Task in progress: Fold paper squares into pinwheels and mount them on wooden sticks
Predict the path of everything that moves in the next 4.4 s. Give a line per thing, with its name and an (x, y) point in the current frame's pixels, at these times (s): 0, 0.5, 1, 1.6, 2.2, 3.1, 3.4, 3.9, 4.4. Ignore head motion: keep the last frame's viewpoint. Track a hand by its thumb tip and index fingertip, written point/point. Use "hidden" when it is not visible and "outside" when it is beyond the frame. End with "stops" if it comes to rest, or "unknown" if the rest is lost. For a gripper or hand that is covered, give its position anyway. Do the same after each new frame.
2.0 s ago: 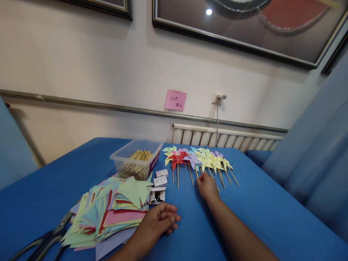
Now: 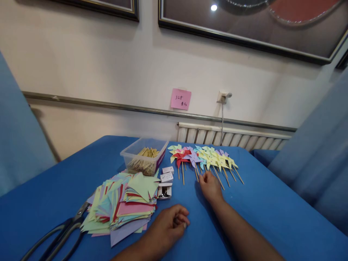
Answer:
light green slit paper square: (143, 186) (143, 186) (143, 186) (143, 186) (149, 181) (168, 194) (176, 203) (177, 198) (180, 190)
left hand: (185, 228)/(190, 219) (184, 229)/(188, 227) (185, 228)/(190, 229) (157, 194)/(155, 180) (149, 187)/(150, 188) (164, 189)/(163, 180) (169, 190)/(176, 185) (175, 197)/(174, 192) (178, 200)/(180, 195)
right hand: (200, 176)/(203, 182) (180, 195)/(185, 209) (179, 199)/(185, 211) (176, 209)/(179, 219) (176, 212)/(178, 219) (187, 194)/(178, 199) (183, 198)/(179, 194) (185, 194)/(180, 197) (189, 189)/(186, 200)

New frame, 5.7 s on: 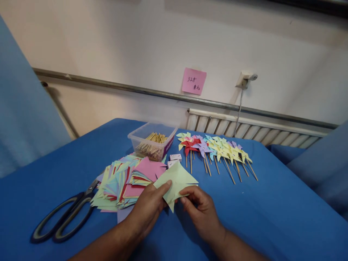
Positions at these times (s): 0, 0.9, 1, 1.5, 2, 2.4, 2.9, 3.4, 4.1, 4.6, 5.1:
light green slit paper square: (176, 182) (179, 185) (179, 186) (179, 186) (177, 187) (177, 187) (179, 192) (184, 206) (187, 192) (179, 188) (173, 183)
left hand: (173, 180)/(179, 176) (179, 185)/(183, 187) (180, 187)/(183, 188) (181, 190)/(181, 187) (180, 189)/(183, 181) (179, 188)/(182, 179) (181, 196)/(185, 191) (182, 207)/(183, 210) (186, 195)/(191, 190) (179, 187)/(184, 183) (172, 182)/(180, 179)
right hand: (182, 200)/(180, 196) (186, 190)/(189, 195) (186, 190)/(188, 196) (185, 191)/(187, 198) (179, 201)/(184, 199) (180, 201)/(182, 203) (190, 192)/(189, 186) (179, 204)/(180, 201) (190, 188)/(187, 179) (192, 191)/(187, 186) (184, 208)/(192, 183)

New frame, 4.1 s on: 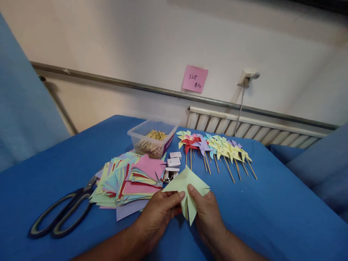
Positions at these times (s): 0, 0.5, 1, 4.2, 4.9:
light green slit paper square: (186, 189) (178, 186) (173, 180) (176, 187) (183, 201)
left hand: (186, 192)/(191, 188) (178, 184)/(184, 181) (172, 179)/(180, 177) (179, 187)/(184, 185) (183, 203)/(181, 205)
right hand: (190, 186)/(187, 177) (192, 189)/(187, 183) (184, 206)/(191, 181) unknown

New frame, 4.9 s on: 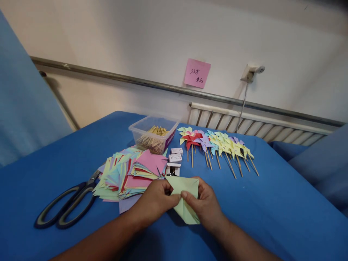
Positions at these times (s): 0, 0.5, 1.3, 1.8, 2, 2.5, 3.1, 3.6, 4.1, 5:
light green slit paper square: (184, 196) (191, 187) (172, 175) (178, 181) (179, 184) (180, 186) (180, 187) (181, 200) (184, 190) (170, 175)
left hand: (184, 197)/(182, 200) (189, 192)/(192, 186) (170, 172)/(174, 168) (177, 181)/(181, 178) (180, 186)/(183, 181) (182, 187)/(184, 183) (182, 188)/(183, 187) (179, 202)/(185, 200) (184, 193)/(185, 192) (169, 173)/(173, 168)
right hand: (183, 193)/(186, 186) (193, 182)/(196, 175) (191, 190)/(195, 174) (182, 200)/(181, 202) (184, 195)/(186, 200) (185, 193)/(188, 200) (183, 194)/(187, 199) (186, 193)/(181, 194) (187, 187)/(188, 189) (191, 190)/(193, 177)

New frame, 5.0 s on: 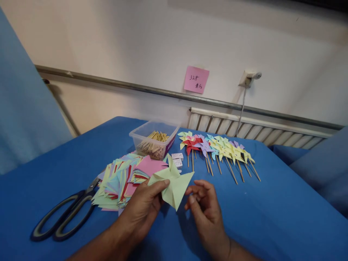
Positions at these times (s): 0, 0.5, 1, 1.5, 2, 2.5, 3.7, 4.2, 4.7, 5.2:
light green slit paper square: (172, 182) (180, 193) (182, 194) (182, 194) (180, 198) (184, 200) (184, 196) stops
left hand: (171, 180)/(174, 174) (181, 193)/(181, 186) (184, 194)/(186, 189) (184, 194)/(185, 189) (182, 199)/(185, 192) (185, 202)/(183, 202) (183, 196)/(178, 202) (185, 197)/(183, 200) (185, 196)/(182, 200) (185, 196)/(182, 203)
right hand: (193, 197)/(195, 184) (186, 203)/(187, 209) (187, 199)/(189, 206) (187, 199)/(190, 206) (193, 194)/(193, 184) (186, 199)/(189, 189) (187, 198)/(190, 185) (188, 194)/(192, 186) (192, 191)/(189, 187) (187, 196)/(190, 189)

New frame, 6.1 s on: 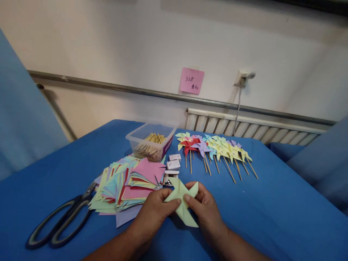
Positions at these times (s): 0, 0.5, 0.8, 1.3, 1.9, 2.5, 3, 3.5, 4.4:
light green slit paper square: (182, 199) (154, 170) (155, 170) (156, 171) (155, 171) (170, 184) (173, 187) (175, 187) (176, 188)
left hand: (182, 199)/(179, 202) (155, 170)/(154, 173) (156, 172)/(157, 171) (155, 171)/(156, 174) (156, 171)/(157, 173) (171, 185)/(172, 185) (175, 189)/(175, 187) (176, 190)/(177, 187) (179, 189)/(179, 189)
right hand: (187, 194)/(187, 189) (180, 186)/(176, 186) (170, 181)/(168, 179) (171, 181)/(169, 179) (176, 178)/(175, 179) (198, 193)/(197, 194) (199, 196)/(195, 198) (202, 190)/(200, 195) (198, 189)/(196, 187)

